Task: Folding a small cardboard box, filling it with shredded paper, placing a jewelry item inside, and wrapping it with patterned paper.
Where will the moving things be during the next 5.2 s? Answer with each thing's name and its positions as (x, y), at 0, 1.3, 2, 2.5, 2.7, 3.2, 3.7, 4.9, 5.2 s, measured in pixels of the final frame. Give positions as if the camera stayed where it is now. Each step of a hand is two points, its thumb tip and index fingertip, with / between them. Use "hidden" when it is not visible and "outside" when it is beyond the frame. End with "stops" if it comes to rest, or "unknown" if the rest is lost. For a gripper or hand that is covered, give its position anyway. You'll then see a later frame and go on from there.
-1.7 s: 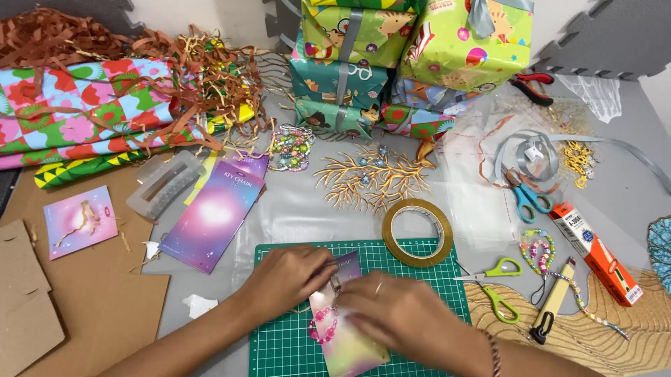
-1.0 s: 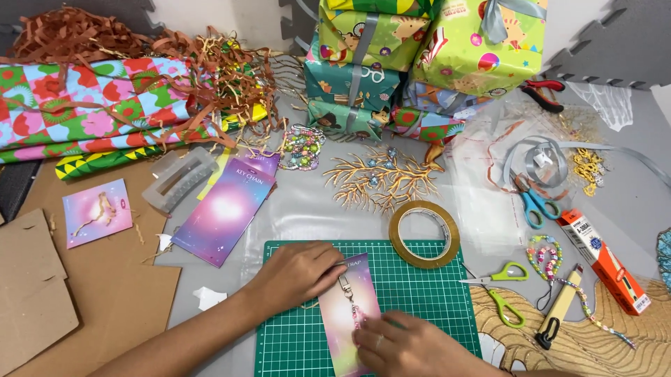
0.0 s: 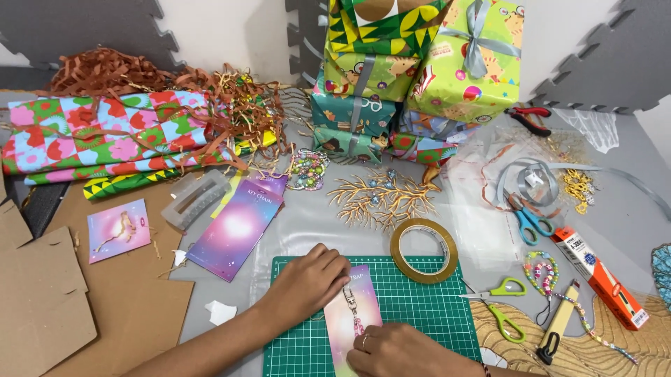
pink beaded phone strap on display card: (353, 319) (368, 280) (369, 260) (382, 257) stops
small folding cardboard box: (38, 293) outside (76, 300) (208, 324) (267, 335) (271, 317) (267, 287) (263, 280) (263, 280)
left hand: (348, 276)/(342, 273) (104, 290)/(80, 249) unknown
right hand: (349, 373)/(370, 366) (351, 333)/(366, 323) (365, 312)/(381, 307) (354, 370)/(377, 327) outside/(322, 373) outside outside outside outside

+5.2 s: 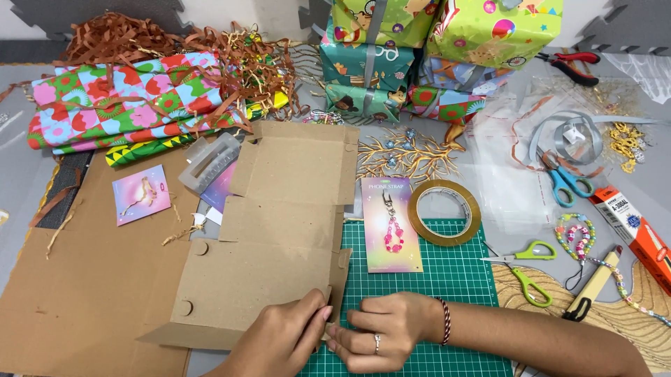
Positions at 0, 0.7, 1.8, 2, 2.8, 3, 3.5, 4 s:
small folding cardboard box: (270, 246) (269, 243) (271, 239) (276, 245) (285, 251) (294, 255) (290, 262) (288, 276)
left hand: (326, 315)/(319, 323) (316, 308)/(310, 320) (314, 307)/(317, 313) (322, 362)/(327, 330) (358, 222)/(315, 254) (336, 224)/(332, 241) (320, 272)/(315, 276) (328, 303)/(319, 312)
right hand: (325, 340)/(345, 343) (329, 330)/(326, 328) (332, 338)/(332, 330) (327, 331)/(329, 329) (355, 285)/(331, 279) (350, 281)/(351, 283) (352, 303)/(351, 295) (351, 323)/(349, 316)

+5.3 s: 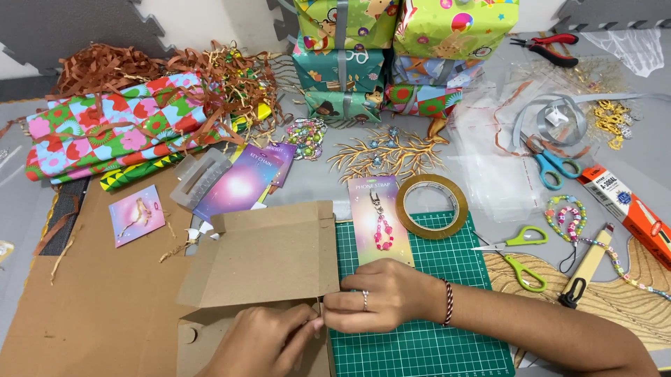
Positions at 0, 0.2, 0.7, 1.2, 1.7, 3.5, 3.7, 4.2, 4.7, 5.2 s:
small folding cardboard box: (262, 298) (261, 300) (262, 300) (260, 300) (261, 309) (290, 310) (265, 305) (254, 253) (242, 246) (233, 247)
left hand: (315, 323)/(302, 332) (321, 327)/(308, 323) (310, 316)/(304, 320) (311, 316)/(311, 321) (329, 319)/(330, 331) outside/(293, 364) outside/(242, 365) (317, 333)/(317, 309) (298, 296)/(306, 280) (320, 285)/(315, 284)
right hand: (327, 311)/(334, 312) (321, 309)/(320, 303) (324, 315)/(332, 313) (328, 318)/(336, 311) (332, 322)/(331, 318) unknown

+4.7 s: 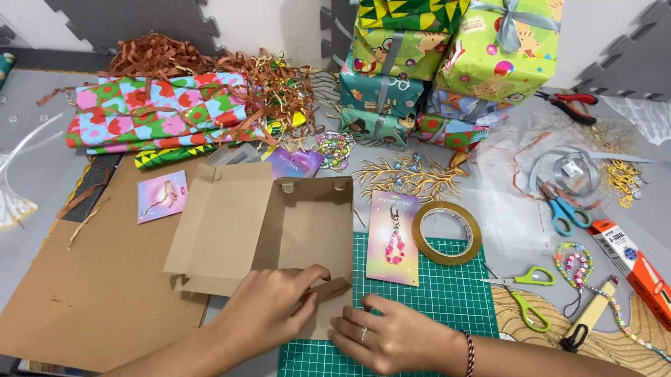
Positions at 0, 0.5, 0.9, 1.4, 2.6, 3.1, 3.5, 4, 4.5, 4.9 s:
small folding cardboard box: (267, 239) (260, 238) (260, 245) (257, 256) (252, 264) (253, 262) (256, 263) (253, 267) (252, 270) (259, 266)
left hand: (312, 296)/(322, 282) (337, 289)/(330, 287) (335, 302)/(339, 294) (338, 310)/(348, 290) (321, 314)/(344, 294) (338, 305)/(346, 281) (321, 307)/(348, 280) (336, 302)/(345, 282) (330, 329)/(337, 298) (308, 341)/(306, 299)
right hand: (343, 339)/(334, 333) (343, 324)/(334, 312) (350, 314)/(348, 313) (352, 315)/(351, 311) (351, 303)/(347, 299) (356, 285)/(351, 281) (358, 286)/(350, 284) (354, 289)/(353, 282) (350, 303)/(352, 286) (361, 274)/(354, 270)

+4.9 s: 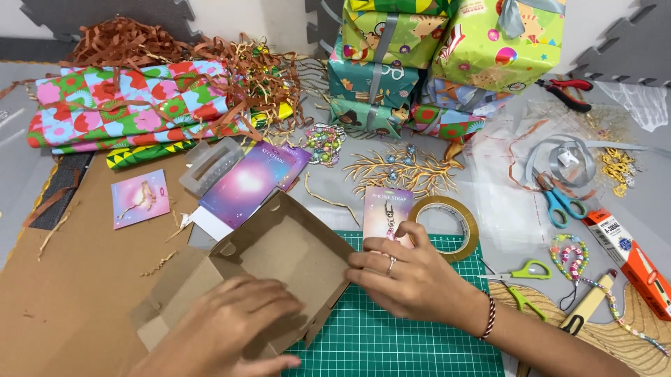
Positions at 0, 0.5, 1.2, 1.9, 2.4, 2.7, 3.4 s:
small folding cardboard box: (246, 278) (248, 281) (253, 284) (253, 286) (252, 289) (257, 283) (264, 227)
left hand: (302, 356)/(299, 310) (308, 328)/(292, 328) (316, 308)/(314, 313) (313, 322)/(313, 310) (333, 359)/(315, 283) (319, 354)/(310, 292) (198, 270)/(225, 277)
right hand: (357, 281)/(349, 277) (323, 328)/(320, 333) (335, 324)/(342, 336) (329, 319)/(330, 321) (325, 302)/(324, 304) (316, 309)/(330, 316) (165, 81)/(156, 45)

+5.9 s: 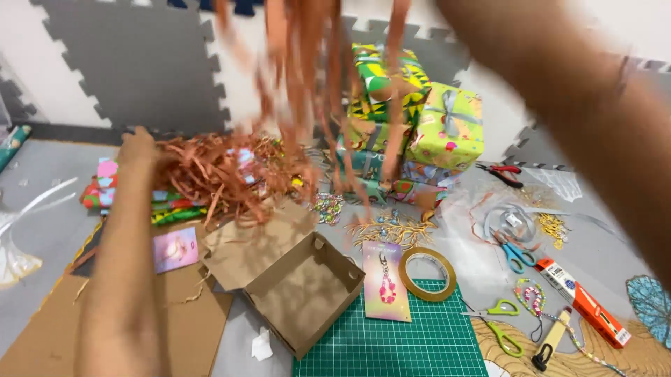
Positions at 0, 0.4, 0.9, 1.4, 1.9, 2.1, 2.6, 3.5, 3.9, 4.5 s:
small folding cardboard box: (281, 278) (281, 278) (281, 278) (281, 278) (281, 278) (281, 278) (281, 278) (281, 278) (292, 273) (315, 279)
large clump of brown shredded paper: (204, 168) (211, 168) (211, 162) (221, 165) (189, 145) (178, 141) (230, 156) stops
handful of brown shredded paper: (304, 68) (303, 286) (312, 289) (304, 290) (308, 290) (299, 287) (317, 285) (317, 285) (317, 285) (332, 295)
left hand: (182, 158)/(142, 136) (220, 201)/(211, 176) (242, 216)/(273, 193) (214, 169)/(226, 153) (161, 118)/(165, 125) (164, 138)/(146, 124) (137, 213)/(145, 174) (280, 358)/(240, 303) (304, 355)/(281, 276) (273, 341)/(304, 325)
right hand: (341, 13)/(324, 16) (339, 240)/(317, 236) (288, 222)/(287, 208) (255, 184)/(254, 182) (291, 243)/(286, 242) (313, 280)/(293, 250) (368, 351)/(395, 331) (395, 287)/(360, 207) (362, 259)/(331, 226) (351, 268)/(344, 246)

